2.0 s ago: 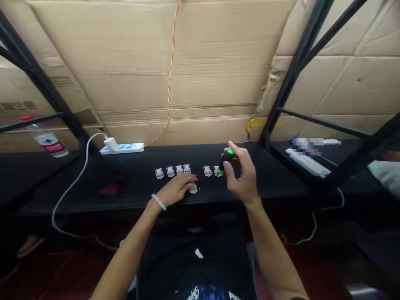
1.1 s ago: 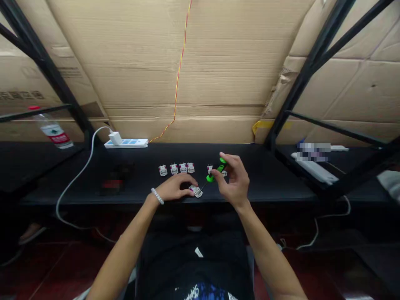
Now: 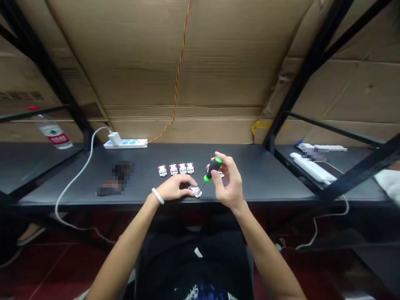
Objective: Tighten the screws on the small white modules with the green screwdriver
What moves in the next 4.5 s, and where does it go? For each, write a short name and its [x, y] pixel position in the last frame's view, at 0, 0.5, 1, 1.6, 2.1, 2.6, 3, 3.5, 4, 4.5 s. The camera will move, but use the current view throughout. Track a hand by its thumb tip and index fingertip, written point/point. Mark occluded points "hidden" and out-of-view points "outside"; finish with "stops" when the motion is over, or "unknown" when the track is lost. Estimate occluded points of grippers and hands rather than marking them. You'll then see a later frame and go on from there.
green and black screwdriver: [211, 172] [213, 172] [210, 174] [205, 168] stops
right hand: [212, 172]/[214, 154] [217, 170]/[217, 151] [209, 175]/[211, 159] [209, 164]/[204, 149] [204, 165]/[201, 153] [206, 161]/[202, 149] [206, 161]/[200, 148] [202, 162]/[201, 152] [208, 160]/[199, 145] [207, 162]/[199, 146]

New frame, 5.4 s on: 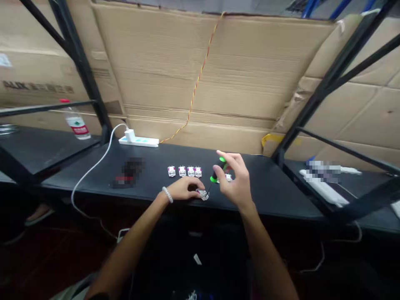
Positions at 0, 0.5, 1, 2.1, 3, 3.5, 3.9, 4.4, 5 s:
green and black screwdriver: [216, 173] [216, 172] [217, 173] [228, 174] [239, 171] [250, 171] [258, 170] [266, 171] [268, 171]
small white and pink module: [204, 195] [203, 195] [203, 195] [200, 193] [199, 193] hidden hidden hidden [209, 175]
left hand: [203, 197]/[203, 192] [203, 197]/[202, 192] [203, 197]/[202, 192] [201, 197]/[206, 195] [202, 197]/[208, 198] [204, 199]/[210, 201] [207, 191]/[212, 193] [208, 182]/[212, 184] [198, 177]/[201, 169]
right hand: [216, 167]/[215, 152] [221, 166]/[218, 149] [220, 166]/[221, 146] [236, 170]/[240, 151] [248, 169]/[255, 151] [259, 168]/[269, 150] [267, 168]/[278, 150] [277, 168]/[287, 150] [278, 167]/[290, 150]

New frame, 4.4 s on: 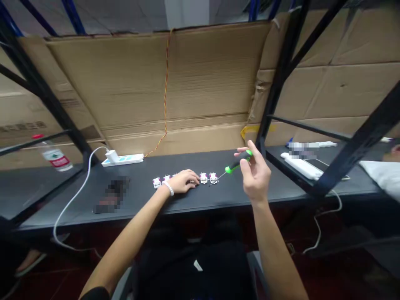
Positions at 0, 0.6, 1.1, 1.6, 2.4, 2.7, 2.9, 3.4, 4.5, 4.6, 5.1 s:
green and black screwdriver: [234, 165] [236, 165] [225, 169] [208, 176] [207, 177] [207, 178] [206, 178] [203, 178] [206, 180] [204, 177] [204, 175]
small white and pink module: [183, 177] [183, 177] [190, 197] [195, 201] stops
left hand: [195, 186]/[199, 187] [185, 183]/[187, 175] [191, 200]/[195, 192] [198, 207]/[201, 196] stops
right hand: [242, 160]/[248, 142] [243, 160]/[250, 141] [227, 163]/[231, 150] [208, 173]/[211, 160] [207, 174]/[211, 161] [206, 176]/[209, 161] [206, 176]/[210, 162] [205, 176]/[205, 162] [201, 174]/[205, 163] [204, 173]/[205, 158] [206, 171]/[207, 155]

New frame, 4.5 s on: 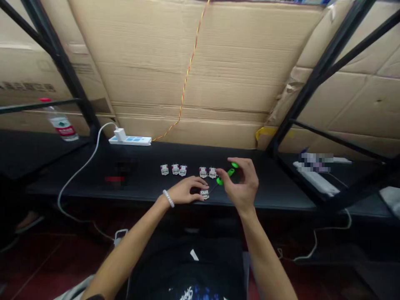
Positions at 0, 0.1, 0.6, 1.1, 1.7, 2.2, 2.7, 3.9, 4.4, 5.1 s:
right hand: [220, 169]/[225, 158] [223, 168]/[227, 152] [225, 166]/[229, 150] [228, 168]/[228, 152] [221, 170]/[226, 155] [224, 168]/[227, 157] [228, 167]/[229, 149] [225, 169]/[227, 154] [231, 169]/[230, 148] [224, 168]/[229, 152]

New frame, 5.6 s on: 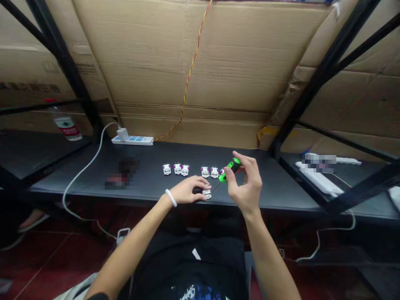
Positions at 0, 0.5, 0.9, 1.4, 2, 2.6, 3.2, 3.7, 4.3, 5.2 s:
right hand: [228, 169]/[233, 152] [232, 169]/[236, 149] [231, 169]/[235, 148] [231, 170]/[233, 149] [224, 171]/[230, 152] [230, 170]/[233, 148] [224, 171]/[229, 153] [232, 169]/[237, 148] [233, 168]/[235, 150] [231, 168]/[239, 147]

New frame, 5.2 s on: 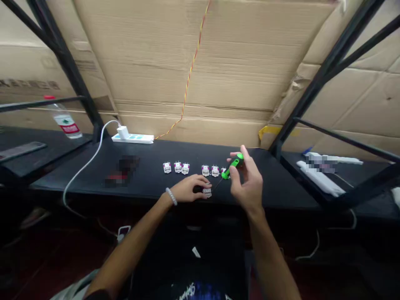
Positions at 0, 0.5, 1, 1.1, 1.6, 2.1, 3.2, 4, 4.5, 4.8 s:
green and black screwdriver: [229, 170] [235, 169] [239, 168] [240, 168] [239, 169] [239, 168] [219, 170] [217, 171] [209, 170] [210, 172]
left hand: [209, 199]/[213, 190] [206, 196]/[212, 192] [208, 191]/[206, 195] [208, 191]/[204, 193] [206, 187]/[202, 191] [209, 181]/[205, 184] [201, 192]/[204, 187] stops
right hand: [232, 167]/[240, 145] [236, 167]/[247, 145] [239, 167]/[251, 144] [240, 167]/[252, 144] [240, 167]/[251, 144] [239, 166]/[249, 144] [218, 170]/[226, 154] [216, 172]/[223, 154] [210, 163]/[209, 152] [209, 166]/[208, 157]

